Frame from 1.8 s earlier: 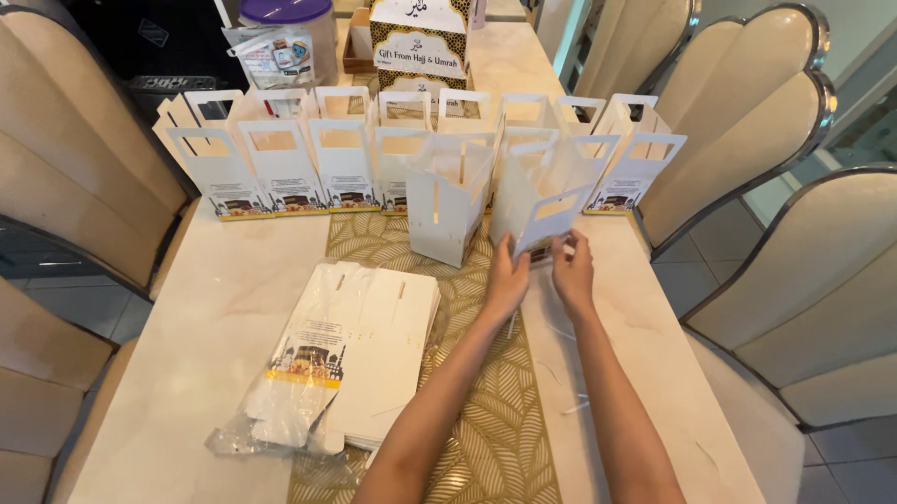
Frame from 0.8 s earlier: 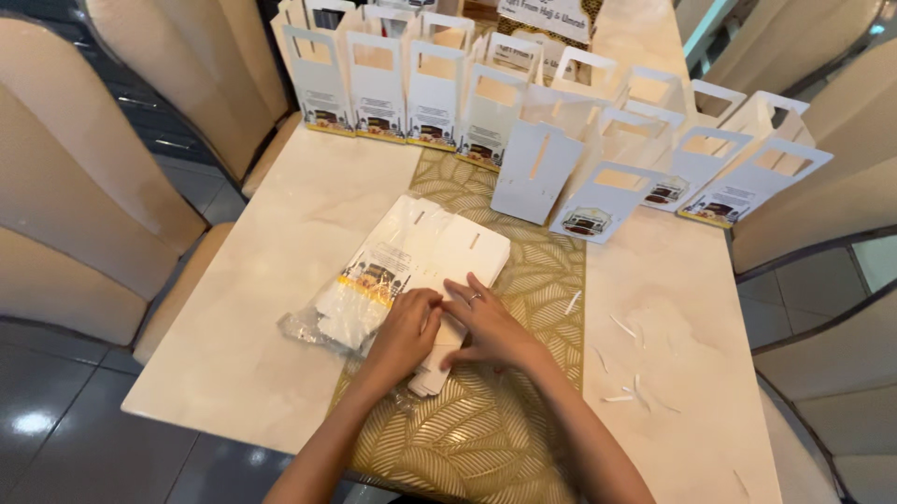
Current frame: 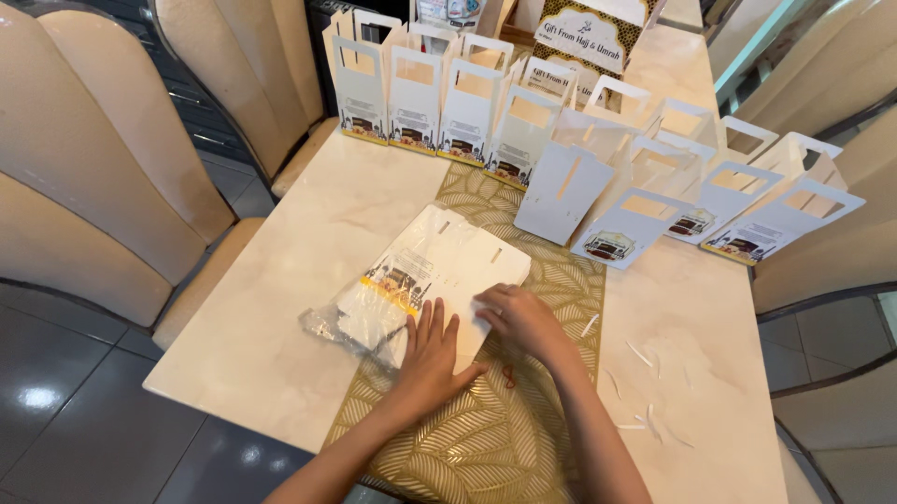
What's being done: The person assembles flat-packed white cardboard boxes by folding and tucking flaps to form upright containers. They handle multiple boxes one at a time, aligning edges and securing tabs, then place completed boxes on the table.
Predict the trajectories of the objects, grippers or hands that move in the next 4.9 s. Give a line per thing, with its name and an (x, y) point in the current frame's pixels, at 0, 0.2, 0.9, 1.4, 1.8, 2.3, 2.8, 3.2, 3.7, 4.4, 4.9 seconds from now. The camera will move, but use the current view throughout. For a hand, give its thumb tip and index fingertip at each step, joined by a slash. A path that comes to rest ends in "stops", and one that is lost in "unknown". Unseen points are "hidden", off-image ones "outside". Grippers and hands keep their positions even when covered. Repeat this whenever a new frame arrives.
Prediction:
flat-packed white gift box: (455, 283) (455, 283) (455, 283) (468, 286) (467, 287) (460, 300) (459, 289) (493, 299) (631, 255) (714, 284) (693, 287)
left hand: (480, 371)/(450, 318) (479, 359)/(452, 310) (477, 365)/(457, 311) (474, 353)/(458, 324) (469, 355)/(447, 312) (458, 344)/(441, 300) (456, 344)/(441, 316) (460, 346)/(447, 321) (533, 274)/(521, 246) (596, 227)/(597, 199) (630, 259)/(643, 249)
right hand: (483, 314)/(480, 303) (507, 285)/(518, 259) (515, 264)/(529, 252) (527, 245)/(536, 250) (529, 245)/(541, 237) (493, 287)/(495, 280) (521, 274)/(534, 273) (537, 301)/(533, 295) (671, 291)/(685, 259) (758, 324)/(768, 295) (749, 281)/(799, 273)

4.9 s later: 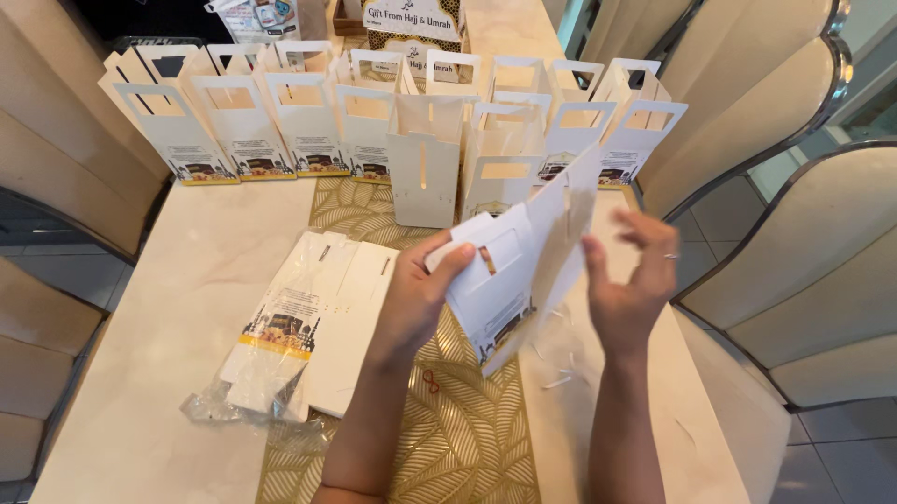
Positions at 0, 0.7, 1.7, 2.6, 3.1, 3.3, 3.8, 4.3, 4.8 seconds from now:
flat-packed white gift box: (521, 266) (497, 277) (549, 270) (572, 331) (538, 255) (525, 262) (464, 297) (364, 384) (357, 359)
left hand: (469, 249)/(484, 231) (460, 253)/(465, 207) (603, 381)/(629, 341) (497, 268)/(510, 219) (488, 263)/(516, 250) (472, 282)/(498, 262) (391, 354)/(418, 328) (306, 365)/(299, 305) (268, 385)/(282, 324)
right hand: (584, 233)/(620, 213) (551, 307)/(555, 300) (677, 277)/(596, 251) (629, 425)/(576, 342) (535, 375)/(537, 347) (574, 350)/(577, 313) (558, 362)/(491, 328) (395, 393)/(382, 372) (394, 413)/(384, 409)

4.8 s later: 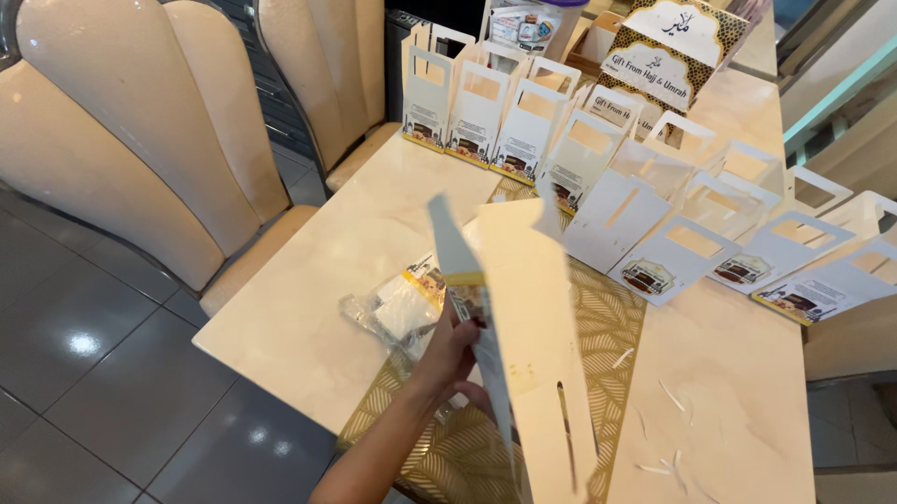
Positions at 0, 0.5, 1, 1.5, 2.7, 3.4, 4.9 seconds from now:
flat-packed white gift box: (521, 343) (477, 305) (595, 327) (666, 326) (660, 306) (687, 344) (691, 363)
left hand: (472, 322)/(482, 284) (427, 281)/(428, 265) (529, 312)/(535, 274) (591, 301)/(568, 219) (579, 297)/(597, 284) (626, 362)/(629, 360) (667, 296)/(655, 323)
right hand: (514, 407)/(500, 399) (556, 435)/(541, 437) (669, 376)/(694, 284) (750, 398)/(690, 317) (682, 343)/(772, 319) (692, 406)/(708, 330) (779, 355)/(756, 367)

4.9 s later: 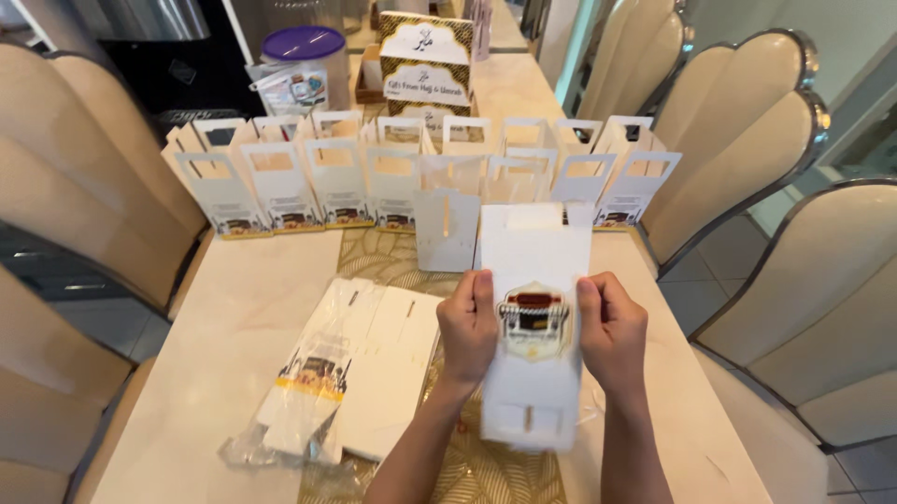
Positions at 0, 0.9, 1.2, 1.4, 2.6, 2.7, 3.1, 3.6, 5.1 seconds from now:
flat-packed white gift box: (533, 322) (535, 303) (521, 297) (525, 292) (537, 337) (542, 346) (568, 367) (581, 360) (516, 386)
left hand: (486, 277)/(493, 303) (510, 276)/(508, 242) (439, 271)/(488, 247) (445, 271)/(492, 264) (519, 346)/(534, 294) (534, 377)/(537, 319) (545, 427)/(522, 319) (552, 418)/(533, 315) (492, 411)/(521, 295)
right hand: (586, 280)/(579, 297) (569, 271)/(558, 252) (581, 263)/(609, 228) (573, 255)/(615, 217) (565, 331)/(567, 325) (571, 349)/(572, 344) (610, 433)/(599, 409) (683, 345)/(695, 311) (554, 373)/(572, 359)

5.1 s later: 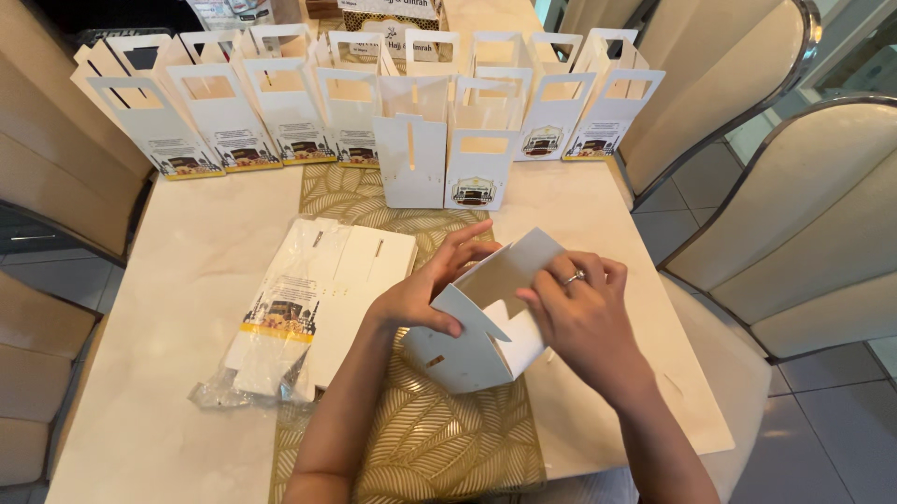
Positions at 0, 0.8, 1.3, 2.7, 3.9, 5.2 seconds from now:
flat-packed white gift box: (484, 315) (471, 305) (477, 299) (469, 309) (506, 231) (530, 244)
left hand: (459, 340)/(489, 222) (423, 300)/(460, 210) (428, 296)/(467, 239) (420, 303)/(470, 212) (512, 289)/(421, 205) (520, 310)/(442, 193)
right hand: (523, 299)/(541, 285) (486, 347)/(485, 340) (490, 359)/(482, 351) (528, 353)/(517, 332) (595, 290)/(618, 288) (563, 234)/(570, 217)

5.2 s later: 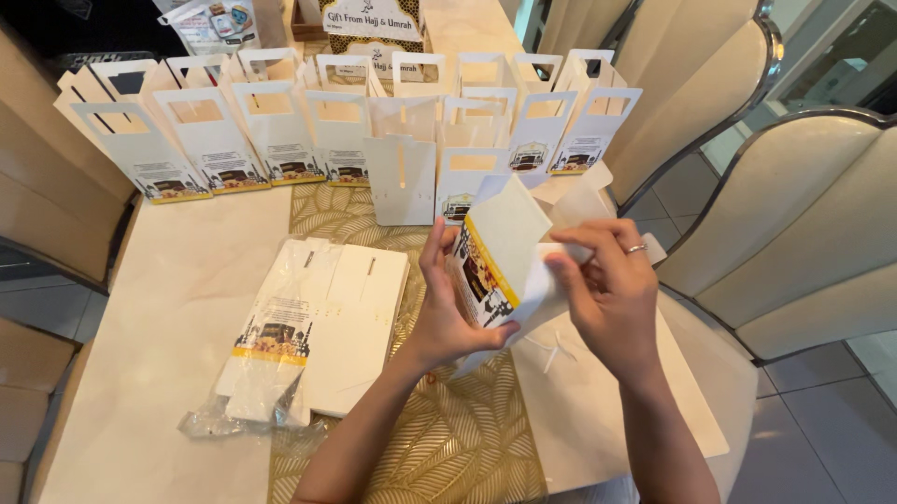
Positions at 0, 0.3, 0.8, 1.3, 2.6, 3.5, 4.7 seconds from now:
flat-packed white gift box: (521, 266) (527, 267) (526, 259) (524, 265) (505, 348) (505, 319) (494, 329)
left hand: (514, 331)/(434, 218) (511, 322)/(424, 220) (498, 325)/(413, 217) (492, 323)/(412, 213) (425, 328)/(474, 268) (444, 321)/(473, 238) (437, 311)/(483, 269)
right hand: (553, 256)/(559, 240) (525, 293)/(532, 278) (548, 288)/(545, 284) (564, 291)/(562, 288) (583, 279)/(596, 215) (580, 277)/(581, 280) (545, 330)/(555, 324)

